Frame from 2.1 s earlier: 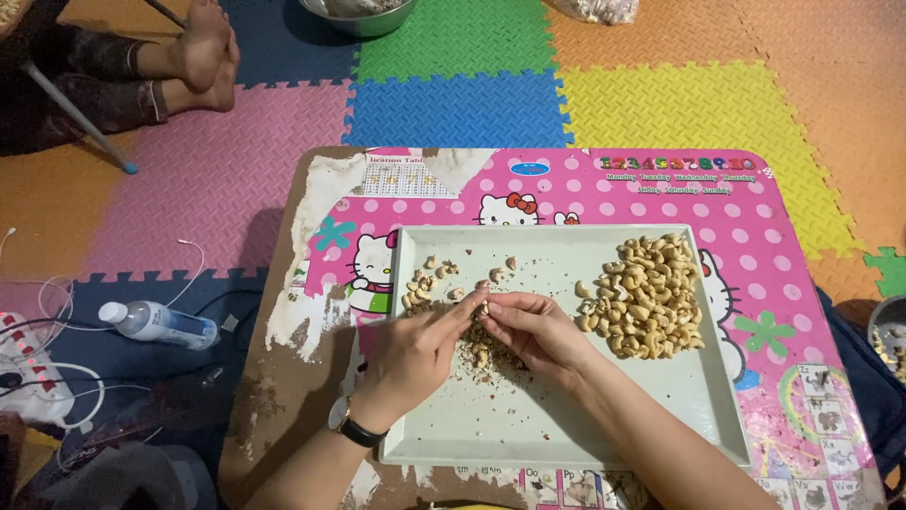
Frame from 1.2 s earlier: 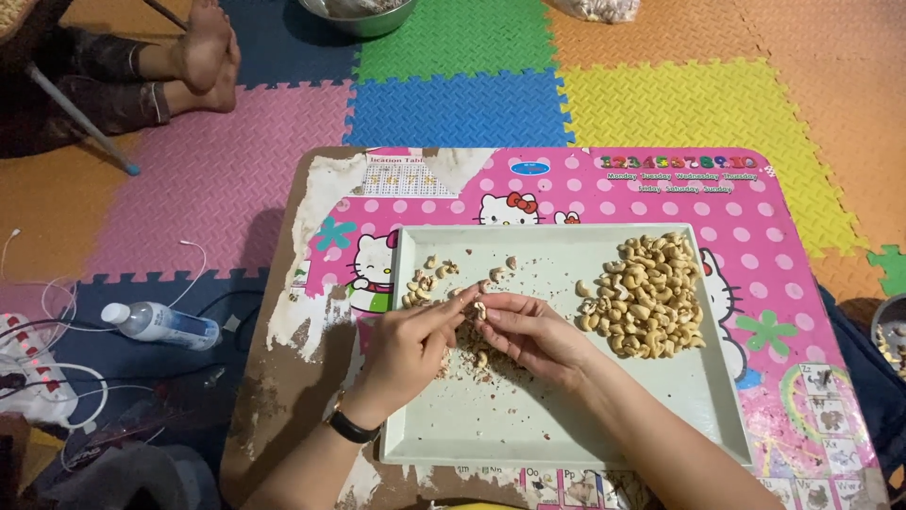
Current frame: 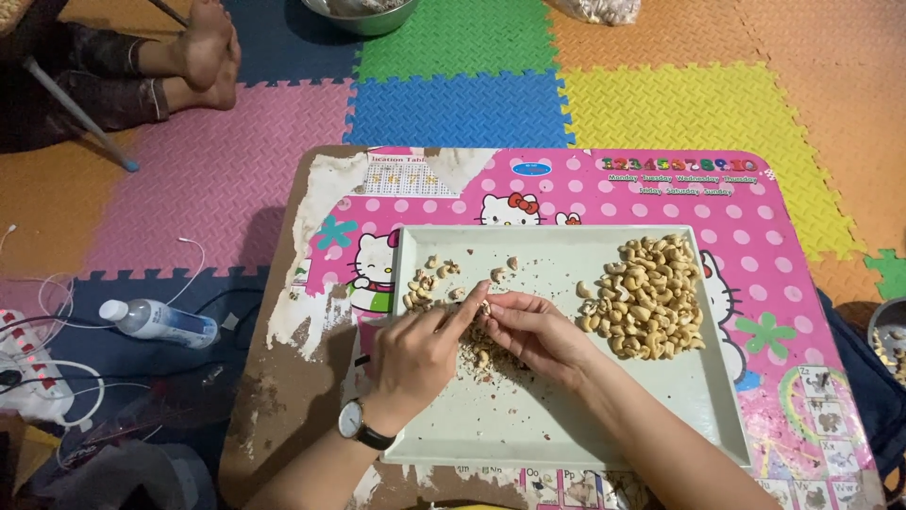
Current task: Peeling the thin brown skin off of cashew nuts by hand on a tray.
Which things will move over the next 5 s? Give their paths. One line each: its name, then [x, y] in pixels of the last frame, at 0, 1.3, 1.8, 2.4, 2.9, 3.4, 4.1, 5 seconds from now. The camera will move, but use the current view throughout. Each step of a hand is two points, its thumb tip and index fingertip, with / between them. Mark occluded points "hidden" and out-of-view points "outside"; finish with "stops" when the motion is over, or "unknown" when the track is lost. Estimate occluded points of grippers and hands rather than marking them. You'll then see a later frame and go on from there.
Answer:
small dark-handled peeling knife: [362, 360] [464, 308] [466, 327] [444, 325] [440, 320] [452, 334] [444, 333] [441, 340]
cashew nut: [484, 307] [483, 311] [483, 318] [493, 304] [498, 298] [573, 295] hidden hidden
cashew nut: [483, 358] [483, 358] [483, 358] [483, 358] [483, 358] [483, 358] [483, 358] [506, 333]
left hand: [457, 312]/[483, 284] [463, 320]/[473, 314] [466, 332]/[476, 363] [453, 331]/[440, 337] [442, 322]/[444, 315] [454, 339]/[462, 329] [463, 340]/[469, 330] [466, 327]/[485, 313]
right hand: [498, 309]/[489, 302] [500, 315]/[486, 303] [497, 323]/[487, 307] [503, 305]/[483, 294] [500, 313]/[496, 292] [583, 310]/[575, 282] [548, 339]/[531, 323] [516, 334]/[504, 324]

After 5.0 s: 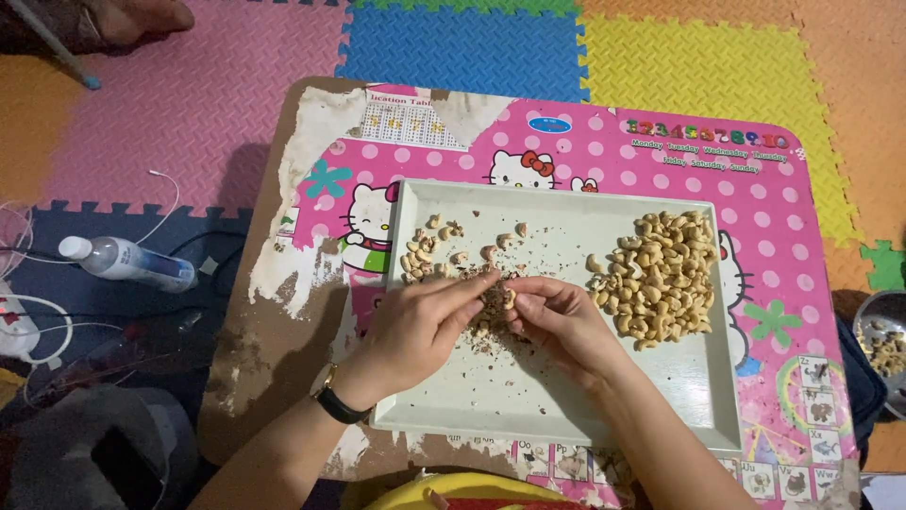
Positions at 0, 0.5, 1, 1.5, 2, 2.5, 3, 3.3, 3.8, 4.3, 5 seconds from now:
left hand: [479, 294]/[498, 280] [488, 317]/[517, 290] [492, 312]/[516, 292] [479, 305]/[514, 289] [479, 307]/[491, 292] [488, 315]/[516, 293] [486, 308]/[514, 289] [475, 303]/[517, 283] [472, 301]/[505, 287] [490, 312]/[517, 292] [487, 309]/[513, 286]

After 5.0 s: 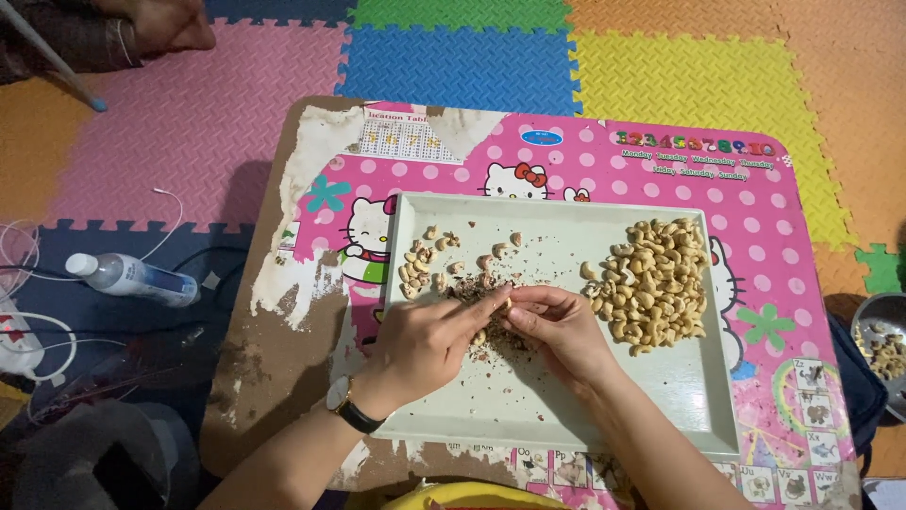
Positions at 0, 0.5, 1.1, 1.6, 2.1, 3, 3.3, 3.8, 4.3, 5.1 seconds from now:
small dark-handled peeling knife: [453, 312] [453, 312] [452, 313] [451, 311] [455, 305] [446, 335] [457, 339] [457, 325] stops
left hand: [483, 313]/[507, 291] [471, 309]/[501, 289] [476, 313]/[503, 287] [467, 309]/[502, 294] [461, 306]/[472, 293] [479, 334]/[468, 333] [478, 338]/[489, 315] [480, 325]/[508, 287] [482, 325]/[514, 291] [475, 317]/[508, 306]
right hand: [512, 313]/[512, 294] [511, 311]/[510, 294] [514, 313]/[509, 298] [516, 311]/[504, 296] [519, 310]/[498, 292] [667, 289]/[657, 266] [513, 340]/[499, 315] [522, 326]/[511, 302] [515, 338]/[513, 309] [506, 332]/[514, 307]

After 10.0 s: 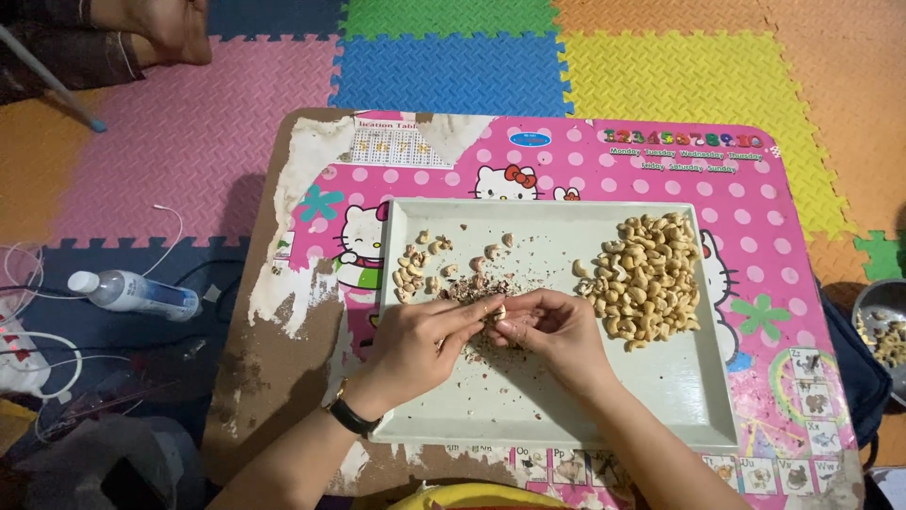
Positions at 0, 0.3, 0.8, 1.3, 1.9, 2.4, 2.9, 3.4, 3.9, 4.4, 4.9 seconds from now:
left hand: [479, 320]/[500, 303] [471, 319]/[494, 308] [468, 313]/[475, 297] [481, 330]/[503, 293] [478, 330]/[509, 298] [479, 319]/[498, 308] [482, 324]/[506, 306] [472, 319]/[494, 307] stops
right hand: [499, 330]/[502, 305] [502, 325]/[502, 312] [504, 332]/[500, 307] [513, 325]/[510, 299] [515, 329]/[514, 290] stops

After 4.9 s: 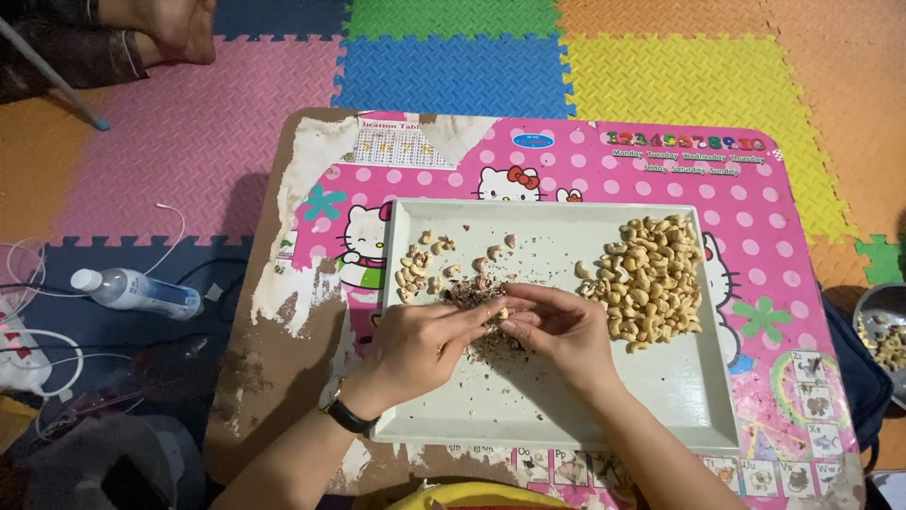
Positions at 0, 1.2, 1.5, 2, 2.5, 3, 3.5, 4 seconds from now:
right hand: [503, 331]/[511, 289] [507, 322]/[510, 294] [519, 308]/[511, 287] [513, 321]/[517, 303] [512, 322]/[514, 309] [514, 325]/[515, 301] [506, 331]/[507, 304] [502, 328]/[506, 305]

